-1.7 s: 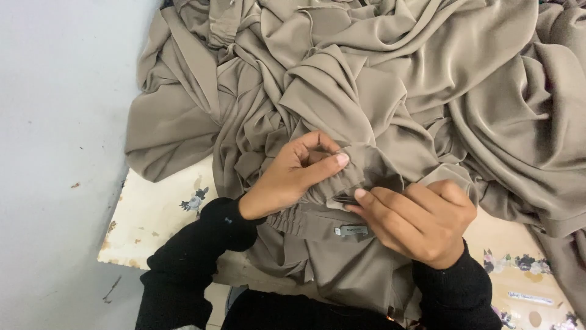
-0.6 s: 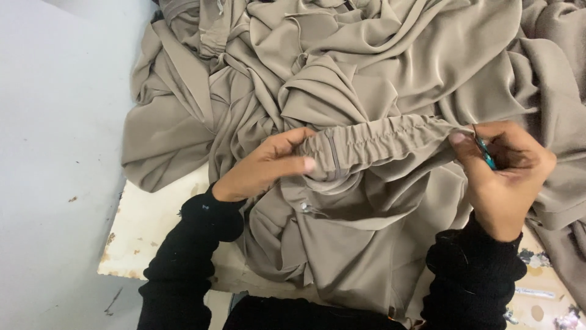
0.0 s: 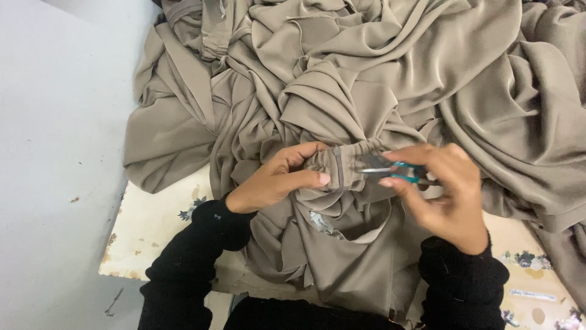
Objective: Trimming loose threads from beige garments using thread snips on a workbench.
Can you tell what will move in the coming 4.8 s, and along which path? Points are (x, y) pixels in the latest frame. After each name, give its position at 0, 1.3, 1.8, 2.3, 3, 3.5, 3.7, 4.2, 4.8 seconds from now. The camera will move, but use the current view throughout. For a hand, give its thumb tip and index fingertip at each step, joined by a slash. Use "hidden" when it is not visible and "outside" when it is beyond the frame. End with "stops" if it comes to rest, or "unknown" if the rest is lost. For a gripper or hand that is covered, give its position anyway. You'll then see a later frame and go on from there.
teal thread snips: (396, 171) (348, 183) (349, 187) (451, 172) (391, 161) (380, 172) (385, 168) (359, 175) (361, 174)
beige garment with elastic waistband: (343, 211) (335, 206) (336, 209) (361, 209) (340, 200) stops
left hand: (328, 178)/(346, 163) (329, 169)/(343, 164) (331, 173)/(352, 162) (354, 219)/(364, 205) (321, 146)/(316, 161) (322, 145)/(325, 157) (323, 148)/(321, 162) (320, 146)/(330, 164) (316, 147)/(343, 148)
right hand: (381, 181)/(387, 162) (365, 179)/(364, 175) (371, 185)/(363, 179) (436, 147)/(423, 140) (377, 164)/(394, 153) (371, 173)/(379, 163) (373, 168)/(383, 159) (368, 173)/(371, 167) (367, 173)/(375, 167)

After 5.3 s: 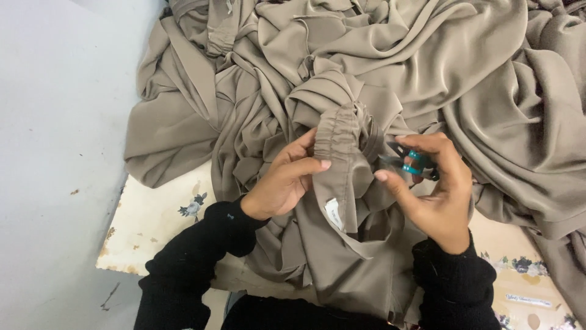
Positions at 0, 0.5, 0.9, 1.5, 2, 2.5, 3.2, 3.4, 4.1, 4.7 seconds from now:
teal thread snips: (409, 162) (381, 174) (364, 181) (422, 167) (387, 178) (377, 183) (415, 180) (483, 173) (543, 145) (526, 155)
beige garment with elastic waistband: (348, 202) (346, 198) (346, 202) (349, 198) (347, 198) (346, 200) (343, 198) (343, 196) (366, 195) (371, 197)
left hand: (329, 163)/(342, 127) (339, 181)/(345, 123) (347, 186)/(354, 134) (337, 188)/(340, 126) (331, 173)/(342, 138) (335, 176)/(346, 139) (313, 145)/(309, 118) (298, 131)/(278, 113) (317, 153)/(311, 145) (332, 162)/(318, 152)
right hand: (381, 170)/(403, 143) (365, 173)/(379, 166) (353, 180)/(363, 172) (398, 166)/(421, 154) (367, 184)/(376, 171) (359, 188)/(370, 180) (409, 188)/(387, 172) (468, 144)/(468, 163) (503, 135)/(503, 142) (488, 140)/(491, 147)

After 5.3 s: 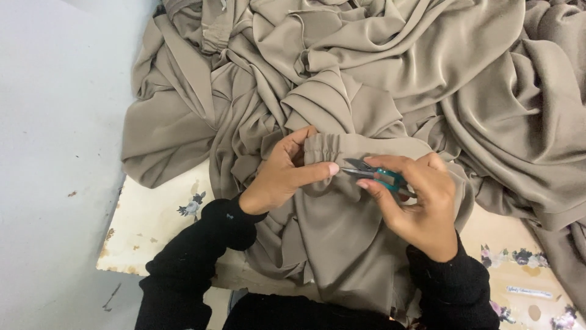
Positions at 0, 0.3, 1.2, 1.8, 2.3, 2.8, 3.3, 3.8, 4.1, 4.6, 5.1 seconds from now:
teal thread snips: (377, 175) (379, 174) (399, 167) (340, 198) (361, 213) (415, 185) (448, 190) (432, 221) (396, 217) (423, 207) (379, 209)
beige garment with elastic waistband: (346, 206) (347, 205) (346, 198) (338, 197) (340, 203) (347, 197) (377, 228) (370, 242) (355, 230) (350, 228) (347, 229)
left hand: (337, 167)/(325, 158) (336, 169)/(318, 161) (308, 141)/(312, 161) (301, 174)/(300, 169) (316, 171)/(314, 180) (328, 203)/(330, 187) (387, 234)/(393, 199) (349, 244)/(345, 240) (318, 208)/(331, 201) (335, 220)/(327, 168) (340, 222)/(326, 213)
right hand: (360, 181)/(370, 166) (361, 176)/(369, 167) (370, 182)/(376, 154) (356, 181)/(356, 192) (350, 212)/(357, 195) (395, 176)/(408, 167) (422, 186)/(419, 167) (407, 267)/(403, 203) (378, 224)/(383, 196) (394, 195)/(396, 192) (359, 211)/(367, 197)

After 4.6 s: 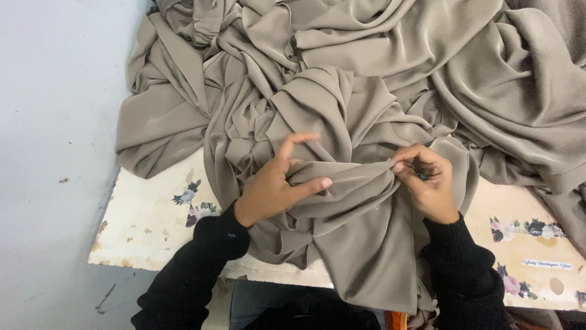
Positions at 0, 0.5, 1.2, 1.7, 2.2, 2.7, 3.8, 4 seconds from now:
teal thread snips: (421, 172) (375, 177) (356, 187) (347, 188) (360, 185) (479, 164) (389, 161) (364, 175)
beige garment with elastic waistband: (346, 197) (343, 198) (330, 197) (330, 201) (331, 202) (359, 193) (341, 194) (339, 199)
left hand: (327, 181)/(317, 131) (335, 188)/(320, 184) (325, 177)/(308, 180) (330, 180)/(311, 183) (332, 180)/(313, 188) (323, 174)/(318, 163) (321, 172)/(304, 168) (326, 176)/(312, 173)
right hand: (390, 164)/(393, 161) (356, 181)/(362, 165) (337, 181)/(350, 173) (330, 187)/(346, 178) (340, 178)/(358, 167) (475, 158)/(482, 145) (379, 157)/(390, 148) (349, 172)/(359, 167)

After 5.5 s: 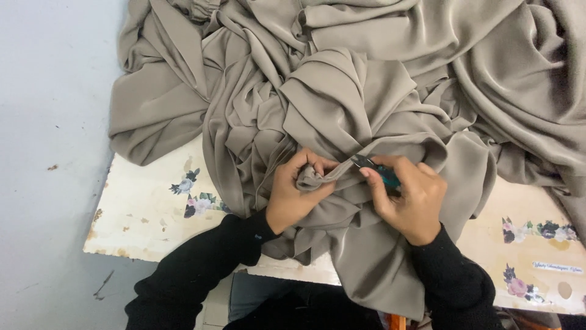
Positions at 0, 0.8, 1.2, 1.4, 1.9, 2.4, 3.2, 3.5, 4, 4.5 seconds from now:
teal thread snips: (380, 172) (412, 172) hidden hidden hidden (424, 148) (395, 166) (550, 131) (425, 141) (428, 170)
beige garment with elastic waistband: (348, 200) (355, 199) (353, 173) (329, 166) (357, 172) (354, 173) (355, 196) (391, 212) (366, 203) (368, 205)
left hand: (334, 179)/(323, 177) (334, 169)/(318, 142) (252, 97)/(299, 82) (212, 94)/(286, 60) (295, 116)/(319, 109) (283, 75)/(268, 92) (322, 140)/(318, 128) (384, 160)/(388, 111) (368, 149)/(355, 98) (355, 150)/(384, 113)
right hand: (364, 167)/(375, 165) (386, 170)/(390, 152) (417, 132)/(409, 116) (400, 143)/(416, 134) (413, 140)/(408, 115) (383, 148)/(401, 133) (373, 177)/(374, 158) (517, 122)/(509, 131) (390, 152)/(403, 113) (394, 169)/(420, 162)

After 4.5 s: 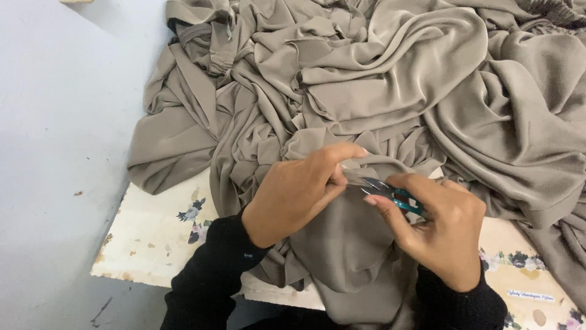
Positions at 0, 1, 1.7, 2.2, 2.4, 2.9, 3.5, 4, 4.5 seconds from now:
teal thread snips: (394, 197) (399, 186) (341, 175) (459, 158) (473, 171) (465, 163) (415, 178) (388, 195) (384, 191)
beige garment with elastic waistband: (348, 225) (349, 223) (310, 203) (359, 206) (360, 209) (363, 208) (354, 215) (348, 217) (346, 217)
left hand: (338, 181)/(357, 154) (340, 174)/(343, 161) (242, 142)/(248, 131) (303, 154)/(303, 135) (307, 151)/(313, 131) (333, 140)/(339, 165) (347, 166)/(368, 156) (347, 169)/(360, 127) (345, 167)/(358, 175)
right hand: (368, 196)/(388, 191) (371, 190)/(391, 181) (317, 171)/(318, 168) (423, 156)/(437, 155) (431, 176)/(456, 157) (431, 169)/(446, 149) (379, 185)/(403, 147) (367, 189)/(403, 185) (363, 184)/(396, 181)

